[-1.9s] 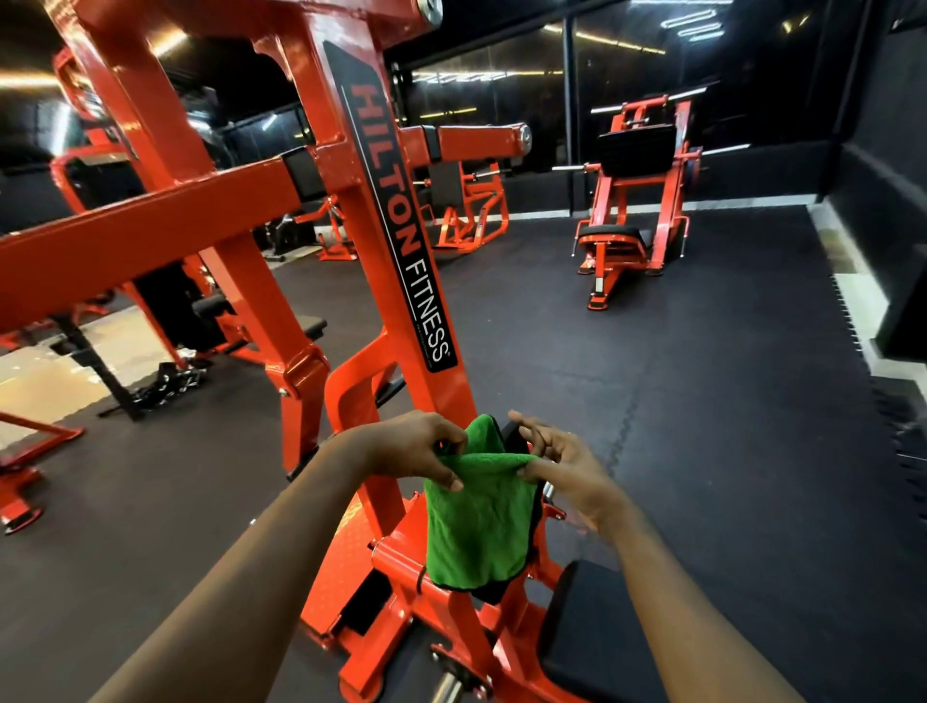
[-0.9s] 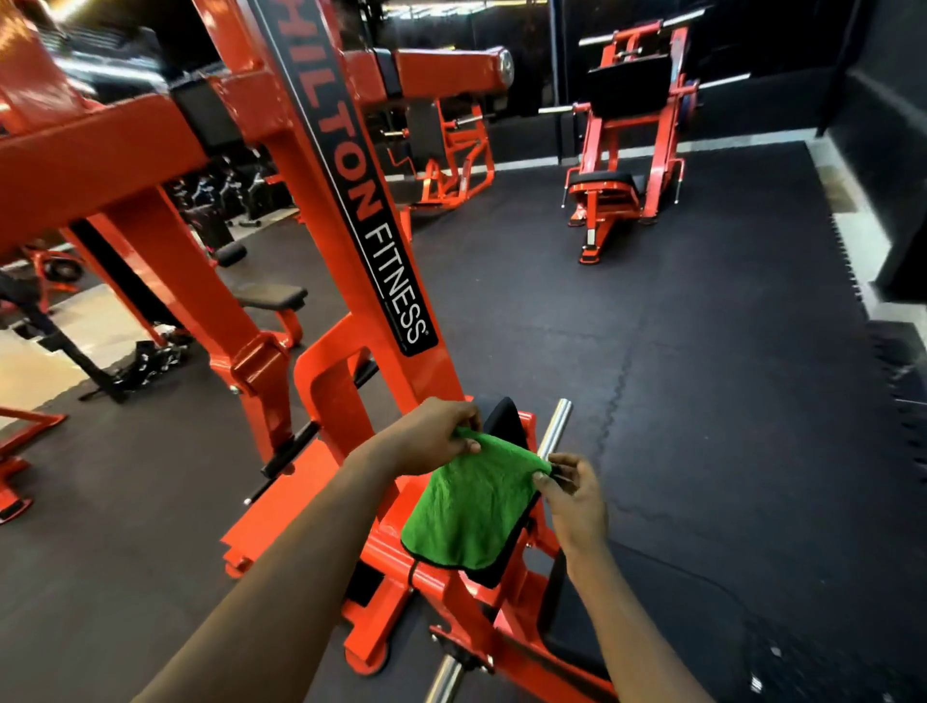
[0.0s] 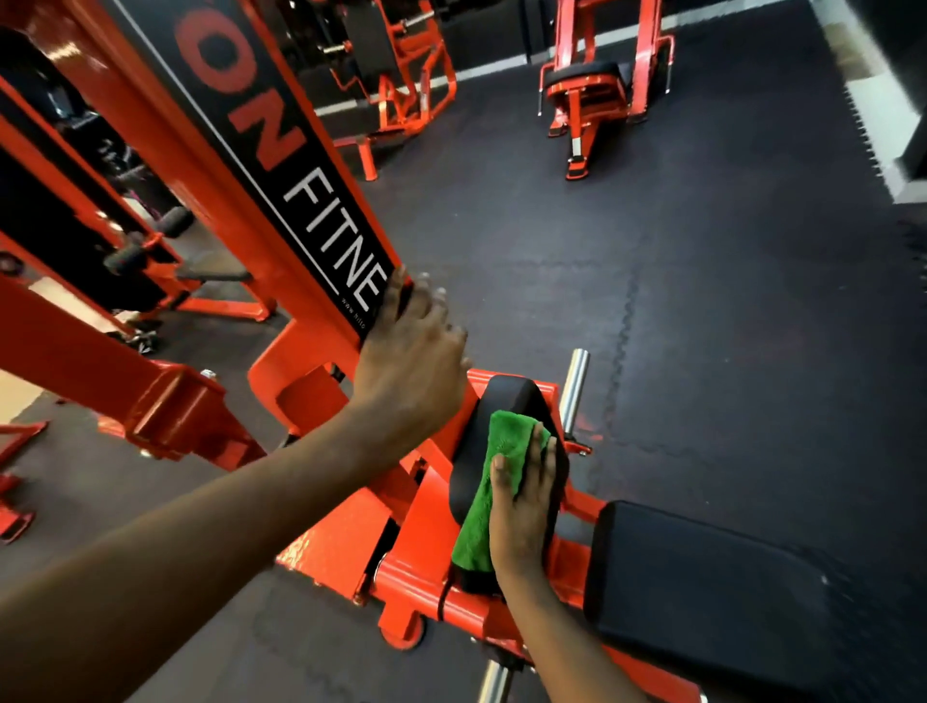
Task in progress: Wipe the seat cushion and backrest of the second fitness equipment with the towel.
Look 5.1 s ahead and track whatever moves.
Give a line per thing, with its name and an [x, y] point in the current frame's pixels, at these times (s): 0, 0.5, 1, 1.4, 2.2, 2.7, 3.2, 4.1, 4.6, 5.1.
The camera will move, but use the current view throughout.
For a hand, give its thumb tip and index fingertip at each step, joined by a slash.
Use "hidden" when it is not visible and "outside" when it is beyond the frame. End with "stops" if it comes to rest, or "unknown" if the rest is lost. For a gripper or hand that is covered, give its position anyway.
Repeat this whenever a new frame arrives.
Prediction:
green towel with black trim: [495, 486] [509, 432] [508, 455] [537, 422] [536, 440] [552, 442] [537, 487] [529, 530] [541, 539] [548, 551]
left hand: [464, 352]/[446, 318] [455, 341]/[428, 324] [451, 338]/[427, 321] [449, 341]/[427, 322] [522, 386]/[527, 381] [524, 380]/[528, 385] [532, 377]/[534, 385] [539, 375]/[531, 389] stops
right hand: [500, 454]/[537, 425] [524, 380]/[542, 374] [522, 422]/[545, 419] [545, 392]/[547, 402] [538, 414]/[544, 418] [559, 422]/[557, 425] [548, 457]/[551, 462] [554, 506]/[568, 513] [564, 517]/[572, 527] [560, 527]/[558, 531]

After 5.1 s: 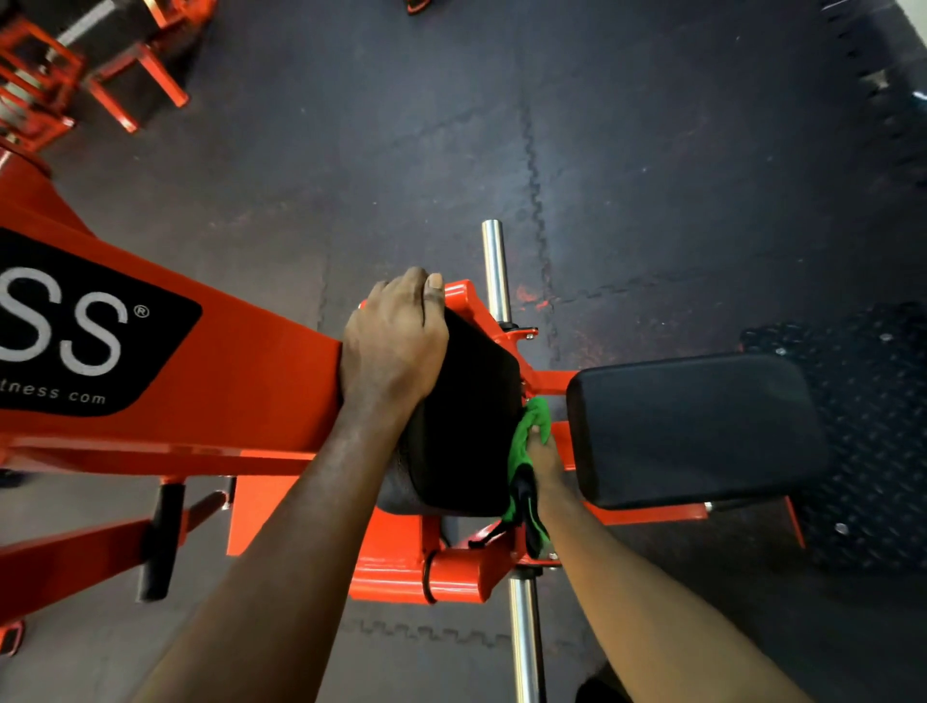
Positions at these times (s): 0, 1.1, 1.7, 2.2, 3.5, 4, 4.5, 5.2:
green towel with black trim: [527, 457] [515, 380] [501, 405] [506, 374] [508, 371] [527, 469] [480, 356] [486, 341]
left hand: [430, 277]/[426, 308] [436, 273]/[427, 310] [436, 272]/[426, 310] [436, 271]/[431, 306] [438, 268]/[426, 304] [435, 269]/[425, 308] [432, 265]/[426, 299] [423, 261]/[427, 258]
right hand: [530, 429]/[530, 431] [513, 369]/[515, 370] [501, 385]/[503, 379] [506, 347]/[502, 345] [502, 349]/[508, 344] [507, 439]/[516, 433] [478, 343]/[475, 327] [450, 300]/[450, 319]

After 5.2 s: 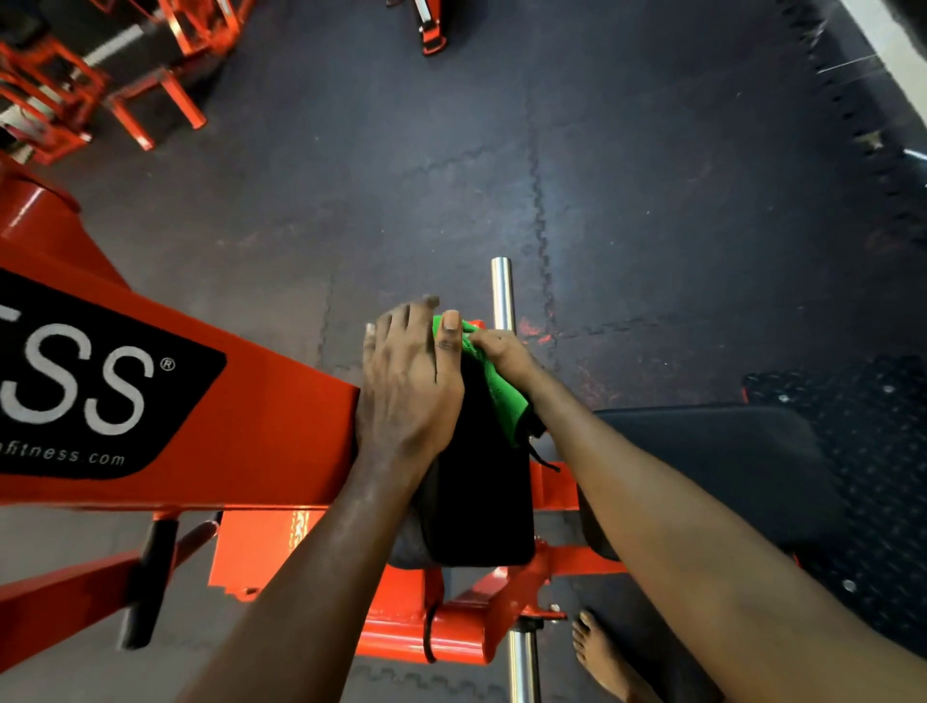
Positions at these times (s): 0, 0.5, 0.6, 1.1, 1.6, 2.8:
green towel with black trim: [497, 384] [493, 389] [512, 403] [508, 402] [537, 494] [529, 512]
left hand: [446, 313]/[446, 305] [447, 311]/[443, 342] stops
right hand: [462, 341]/[461, 361] [487, 359]/[482, 360] [504, 374]/[502, 373] [504, 375]/[503, 378] [533, 468]/[529, 468] [534, 474]/[532, 476]

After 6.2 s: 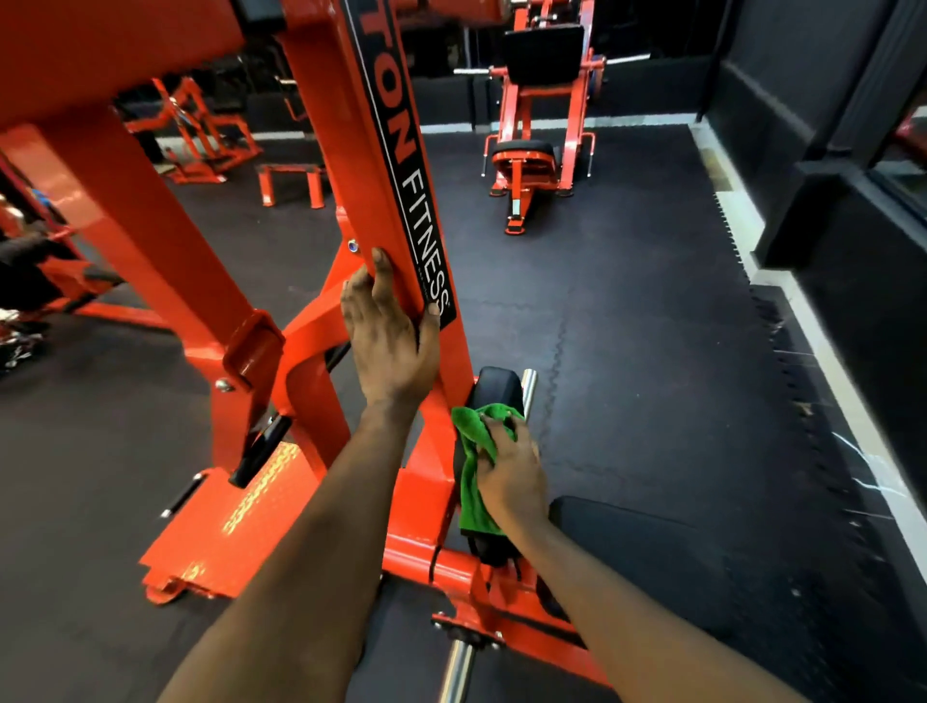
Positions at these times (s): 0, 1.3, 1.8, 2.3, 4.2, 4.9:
green towel with black trim: [478, 461] [436, 506] [466, 511] [475, 519] [492, 552] [531, 506]
left hand: [428, 306]/[367, 262] [444, 492]/[433, 488] [502, 509]/[442, 490] [511, 520]/[460, 513] [506, 554]/[498, 560] [507, 517]/[506, 477]
right hand: [482, 457]/[484, 420] [498, 382]/[501, 374] [486, 387]/[483, 366] [489, 389]/[486, 367] [489, 387]/[487, 364] [554, 465]/[516, 449]

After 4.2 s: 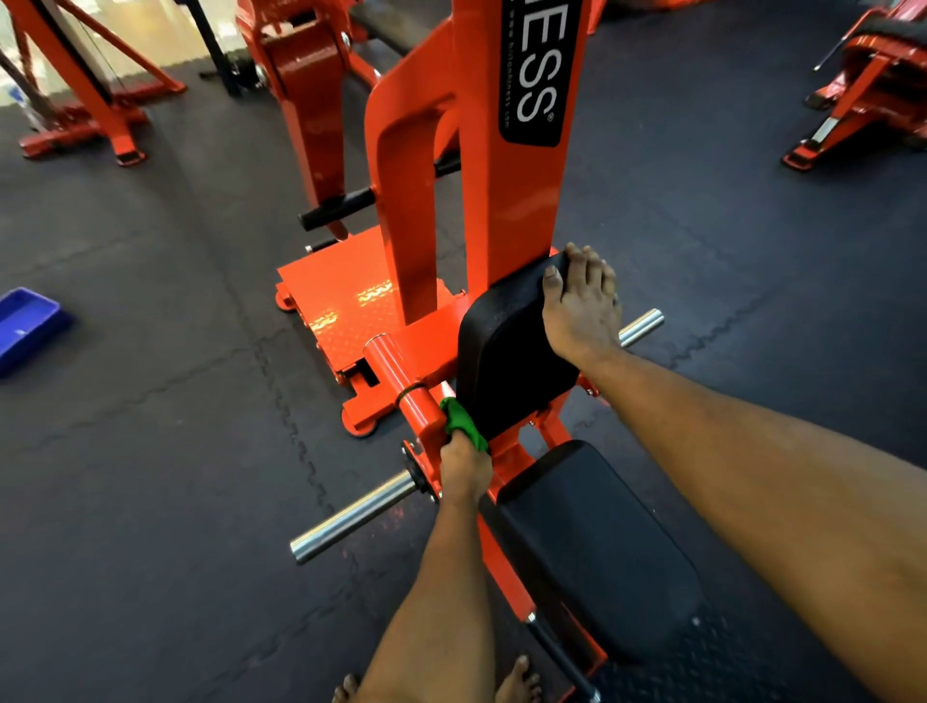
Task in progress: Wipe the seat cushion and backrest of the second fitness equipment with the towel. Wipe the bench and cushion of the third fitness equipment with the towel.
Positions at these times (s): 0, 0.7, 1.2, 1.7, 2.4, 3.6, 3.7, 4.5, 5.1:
green towel with black trim: [462, 425] [480, 393] [549, 580] outside outside outside outside [883, 44] outside
left hand: [470, 435]/[465, 436] [436, 379]/[476, 350] [555, 544]/[615, 528] outside outside outside outside [832, 37]/[840, 26] outside
right hand: [555, 269]/[576, 247] [537, 376]/[509, 333] [606, 472]/[606, 457] outside outside outside outside outside outside

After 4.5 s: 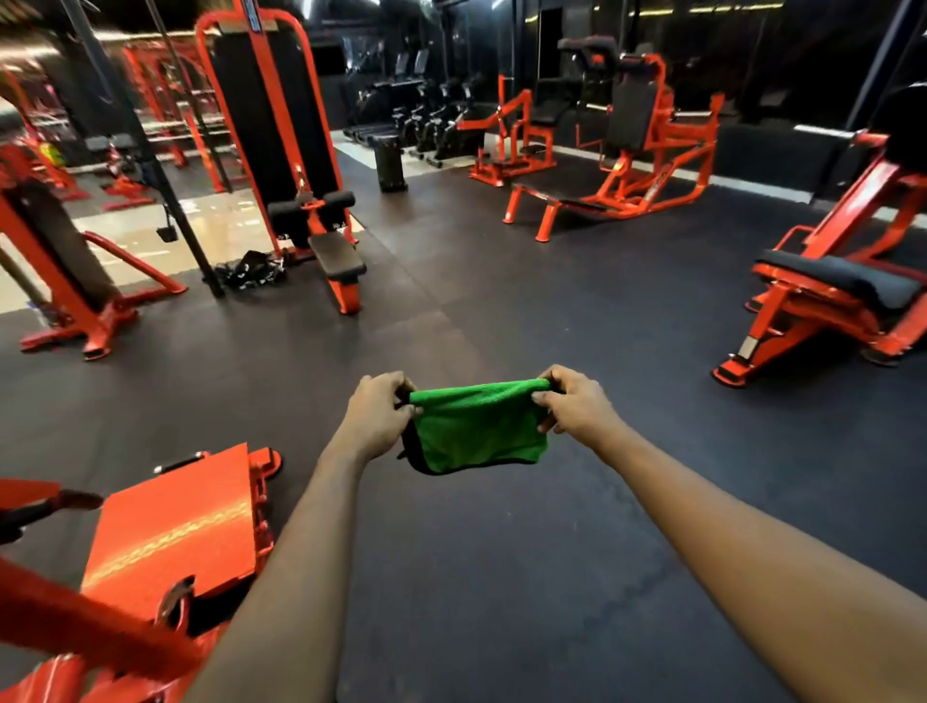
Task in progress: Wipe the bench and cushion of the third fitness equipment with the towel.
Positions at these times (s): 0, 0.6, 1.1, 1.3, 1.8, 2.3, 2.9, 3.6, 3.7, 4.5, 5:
green towel with black trim: [477, 425] [402, 303] [351, 244] [346, 230] [350, 209] [350, 213] [355, 229] [350, 261] stops
left hand: [412, 414]/[412, 406] [363, 304]/[360, 297] [322, 245]/[320, 242] [320, 231]/[317, 228] [330, 209]/[327, 208] [335, 217]/[331, 216] [351, 241]/[350, 240] [326, 269]/[326, 272] stops
right hand: [537, 396]/[538, 396] [433, 279]/[435, 279] [375, 228]/[375, 227] [369, 216]/[367, 214] [366, 197]/[364, 197] [361, 203]/[360, 201] [354, 219]/[354, 222] [343, 267]/[335, 264] stops

